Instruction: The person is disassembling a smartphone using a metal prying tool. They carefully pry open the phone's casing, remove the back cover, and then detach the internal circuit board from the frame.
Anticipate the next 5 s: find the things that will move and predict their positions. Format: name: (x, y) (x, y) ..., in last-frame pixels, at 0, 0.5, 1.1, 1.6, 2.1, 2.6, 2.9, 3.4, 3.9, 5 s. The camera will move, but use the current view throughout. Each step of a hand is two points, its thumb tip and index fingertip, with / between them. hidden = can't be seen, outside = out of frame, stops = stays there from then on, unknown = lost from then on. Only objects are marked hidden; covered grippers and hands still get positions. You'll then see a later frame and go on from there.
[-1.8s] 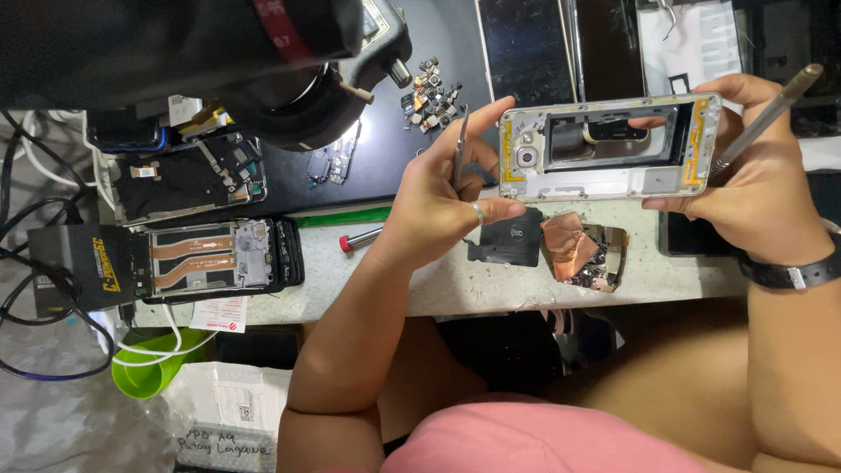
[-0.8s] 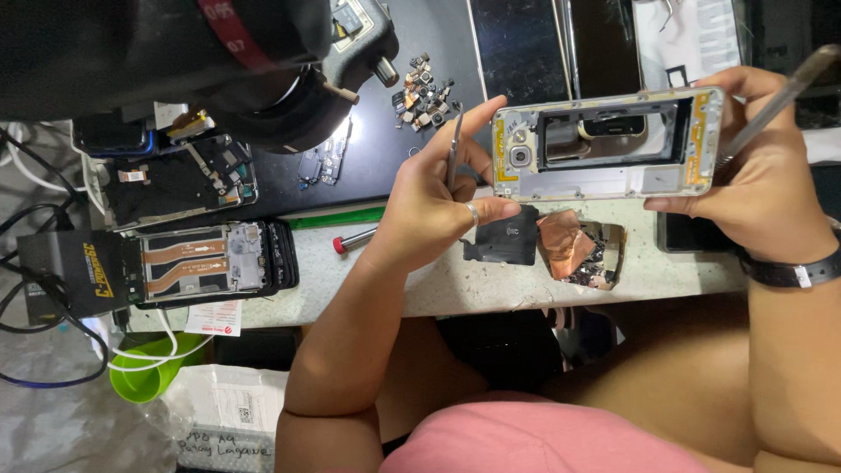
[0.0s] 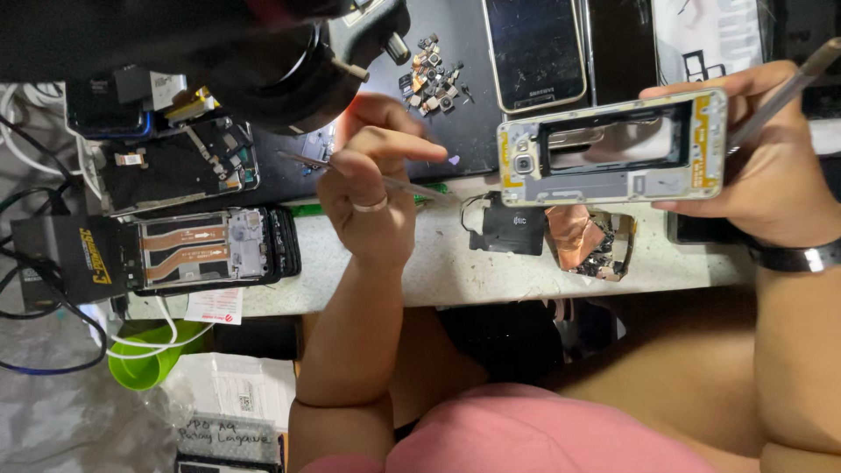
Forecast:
silver smartphone frame: (611, 150) (576, 172) (574, 168) (575, 165) (572, 164) (578, 162) (579, 162) (579, 168) (564, 181) (570, 170)
thin metal prying tool: (368, 176) (416, 195) (417, 210) (421, 201) (422, 210) (424, 189) (423, 194) (444, 220) (477, 193) (471, 197)
metal tool with textured grip: (782, 97) (711, 119) (710, 116) (710, 110) (707, 107) (713, 105) (716, 105) (726, 112) (704, 138) (712, 119)
left hand: (346, 174)/(427, 162) (459, 182)/(450, 166) (461, 193)/(449, 195) (463, 183)/(452, 188) (464, 186)/(452, 191) (464, 181)/(456, 175) (471, 188)/(461, 175) (472, 175)/(463, 155) (491, 172)/(477, 171) (483, 169)/(489, 142)
right hand: (657, 204)/(712, 101) (611, 219)/(660, 112) (601, 211)/(651, 100) (608, 210)/(656, 107) (614, 211)/(653, 115) (606, 209)/(653, 104) (600, 207)/(649, 95) (614, 216)/(669, 115) (602, 230)/(647, 128) (606, 214)/(649, 117)

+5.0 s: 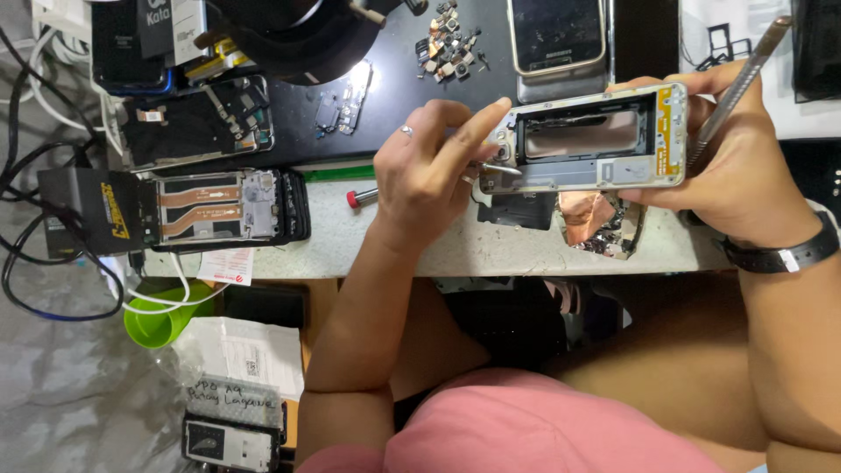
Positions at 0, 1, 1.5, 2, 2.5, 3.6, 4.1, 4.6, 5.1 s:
silver smartphone frame: (585, 141) (582, 148) (587, 138) (581, 156) (565, 172) (595, 138) (587, 132) (594, 129) (594, 127)
thin metal prying tool: (481, 164) (505, 176) (459, 196) (485, 183) (481, 152) (508, 150) (472, 170) (435, 191) (451, 195)
metal tool with textured grip: (738, 89) (741, 96) (751, 82) (741, 131) (693, 195) (754, 99) (739, 70) stops
left hand: (496, 136)/(503, 106) (511, 127)/(496, 141) (471, 135)/(477, 109) (511, 148)/(495, 147) (504, 136)/(486, 140) (499, 133)/(509, 127) (403, 229)/(440, 156) (493, 185)/(479, 163) (494, 172)/(491, 166)
right hand: (620, 190)/(672, 88) (619, 206)/(671, 98) (630, 188)/(689, 84) (622, 219)/(693, 103) (587, 243)/(675, 150) (629, 192)/(702, 83) (639, 173)/(676, 70) (631, 161)/(678, 54) (639, 165)/(680, 55)

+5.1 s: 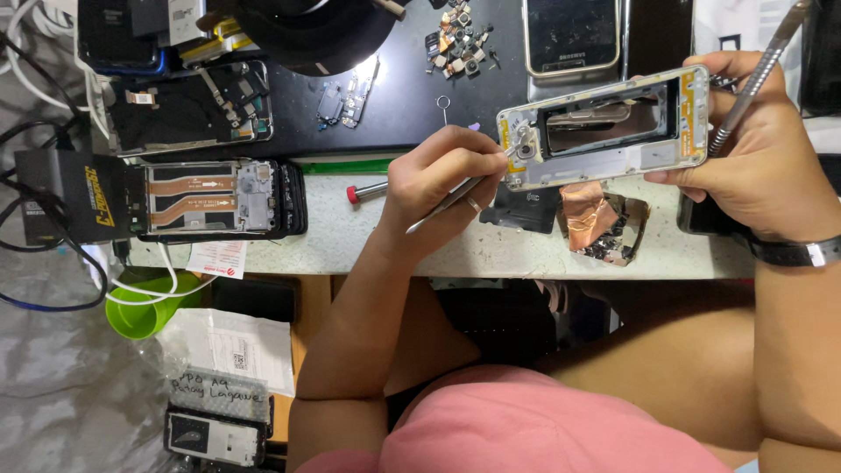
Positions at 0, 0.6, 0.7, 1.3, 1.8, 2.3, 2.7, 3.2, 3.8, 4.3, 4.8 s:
thin metal prying tool: (459, 192) (460, 186) (461, 187) (480, 202) (484, 206) (475, 205) (477, 204) (477, 197) (488, 213) (459, 194) (468, 215)
metal tool with textured grip: (758, 78) (748, 78) (746, 79) (743, 84) (736, 83) (740, 86) (741, 85) (731, 82) (730, 94) stops
left hand: (503, 170)/(503, 163) (506, 158)/(498, 157) (509, 157)/(497, 158) (516, 161)/(505, 168) (516, 165)/(510, 167) (513, 162)/(499, 168) (513, 155)/(500, 167) (505, 158)/(502, 163) (519, 176)/(517, 175) (511, 168)/(502, 154) (514, 183)/(503, 179)
right hand: (647, 169)/(694, 61) (636, 161)/(691, 60) (636, 164)/(687, 58) (633, 168)/(687, 46) (637, 172)/(690, 69) (633, 170)/(685, 60) (628, 166)/(679, 49) (617, 160)/(678, 39) (637, 174)/(692, 73) stops

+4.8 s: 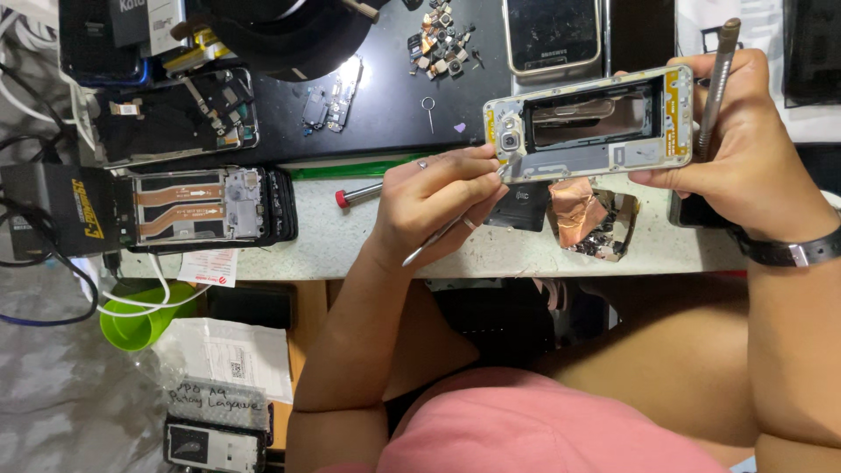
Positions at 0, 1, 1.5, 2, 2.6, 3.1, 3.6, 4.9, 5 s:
silver smartphone frame: (589, 125) (585, 125) (586, 125) (586, 119) (587, 117) (587, 119) (574, 125) (559, 120) (566, 123)
thin metal prying tool: (457, 218) (454, 209) (459, 209) (451, 199) (467, 210) (448, 192) (459, 185) (402, 245) (391, 254)
metal tool with textured grip: (716, 87) (707, 88) (707, 89) (709, 83) (711, 81) (710, 84) (702, 100) (551, 159) (564, 158)
left hand: (503, 185)/(492, 182) (497, 180)/(479, 184) (506, 175)/(486, 183) (502, 173)/(482, 176) (507, 173)/(492, 177) (500, 167)/(494, 150) (515, 184)/(491, 160) (436, 212)/(429, 184) (408, 228)/(383, 221)
right hand: (628, 173)/(680, 69) (612, 169)/(663, 54) (607, 165)/(665, 51) (621, 163)/(681, 68) (627, 166)/(684, 70) (630, 168)/(686, 73) (614, 177)/(679, 78) (562, 179)/(560, 115) (565, 178)/(574, 113)

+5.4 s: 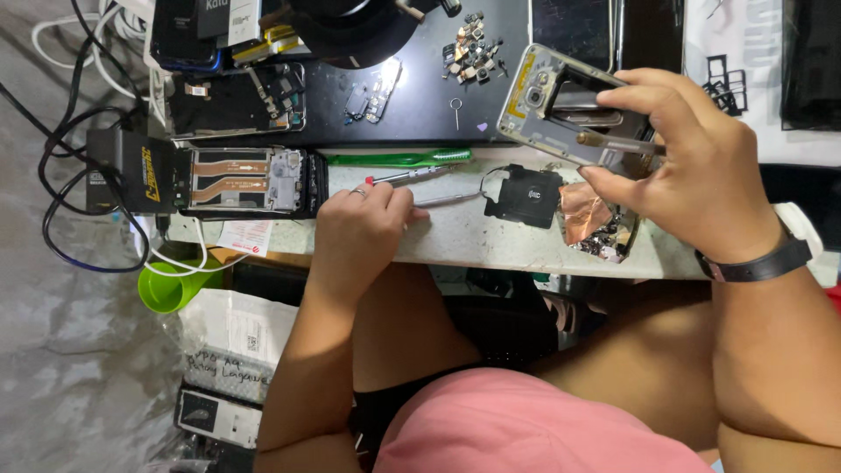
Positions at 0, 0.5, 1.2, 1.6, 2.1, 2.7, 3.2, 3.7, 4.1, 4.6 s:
silver smartphone frame: (581, 112) (574, 116) (556, 137) (555, 139) (561, 141) stops
thin metal prying tool: (434, 204) (484, 202) stops
metal tool with textured grip: (618, 143) (601, 151) (567, 171) (559, 177) (556, 186) stops
red-capped precision screwdriver: (405, 176) (410, 179) (412, 154) (422, 152) (476, 151) (484, 161) hidden hidden hidden hidden
left hand: (424, 206)/(396, 214) (392, 186)/(395, 182) (430, 155)/(417, 137) (430, 140)/(424, 125) (490, 141)/(487, 121) (498, 149)/(493, 135) (523, 151)/(517, 136) (516, 141)/(509, 146) (533, 126)/(544, 115) (521, 132)/(528, 110)
right hand: (583, 164)/(609, 90) (581, 167)/(594, 118) (564, 189)/(570, 137) (563, 191)/(567, 150) (567, 198)/(562, 155) (567, 200)/(562, 154) (571, 199)/(563, 152) (570, 209)/(561, 155) stops

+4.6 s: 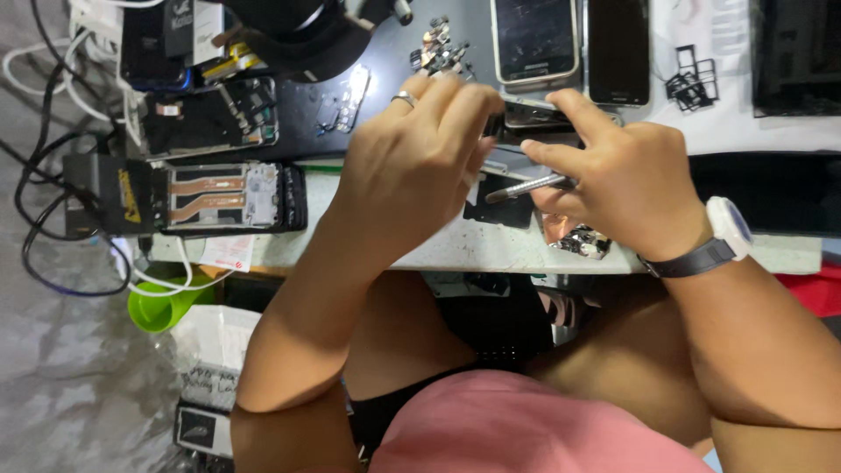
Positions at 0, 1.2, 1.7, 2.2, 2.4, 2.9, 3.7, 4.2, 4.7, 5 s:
left hand: (481, 135)/(484, 114) (474, 137)/(476, 115) (469, 129)/(470, 112) (463, 131)/(457, 117) (465, 112)/(449, 108) (448, 123)/(431, 121) (431, 139)/(414, 136) (444, 150)/(430, 148) (450, 152)/(436, 153) (463, 149)/(440, 147)

